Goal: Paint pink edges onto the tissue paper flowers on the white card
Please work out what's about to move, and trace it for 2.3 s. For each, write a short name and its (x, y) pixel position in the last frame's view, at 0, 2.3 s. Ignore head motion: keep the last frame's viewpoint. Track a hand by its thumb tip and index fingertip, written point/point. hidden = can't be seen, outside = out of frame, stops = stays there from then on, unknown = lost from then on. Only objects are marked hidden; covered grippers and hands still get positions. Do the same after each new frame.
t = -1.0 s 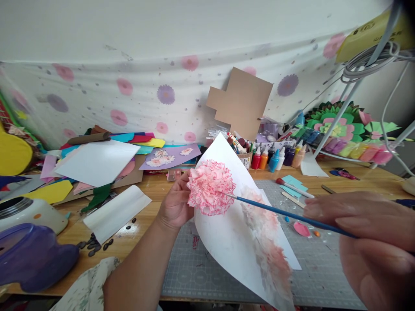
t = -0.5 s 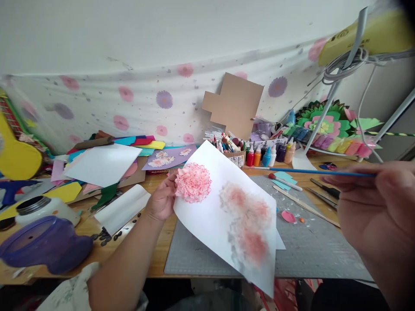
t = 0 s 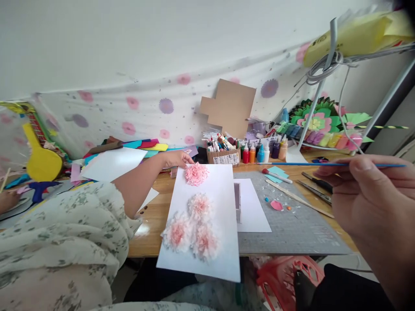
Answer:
white card with tissue paper flowers: (202, 216) (199, 202)
thin blue paintbrush: (331, 164) (270, 191)
left hand: (196, 159)/(198, 158) (231, 232)/(238, 222)
right hand: (348, 160)/(351, 164) (276, 194)/(273, 188)

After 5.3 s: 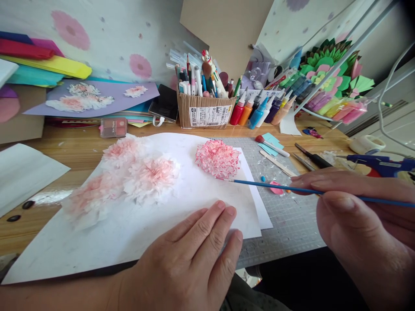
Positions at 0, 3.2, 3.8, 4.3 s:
thin blue paintbrush: (319, 193) (328, 182) (320, 172) (312, 166)
left hand: (223, 277)/(238, 237) (224, 265)/(237, 237) (223, 265)/(236, 237) (225, 260)/(237, 236)
right hand: (322, 195)/(314, 185) (348, 186)/(355, 178) (347, 176)/(351, 167) (336, 165)/(338, 161)

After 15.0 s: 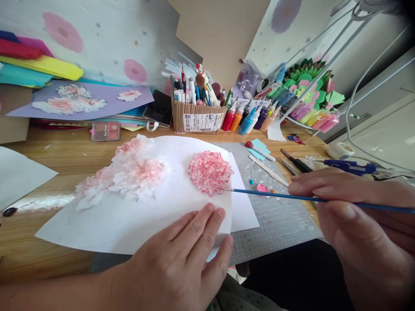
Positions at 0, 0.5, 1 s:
white card with tissue paper flowers: (152, 199) (157, 196) (167, 196)

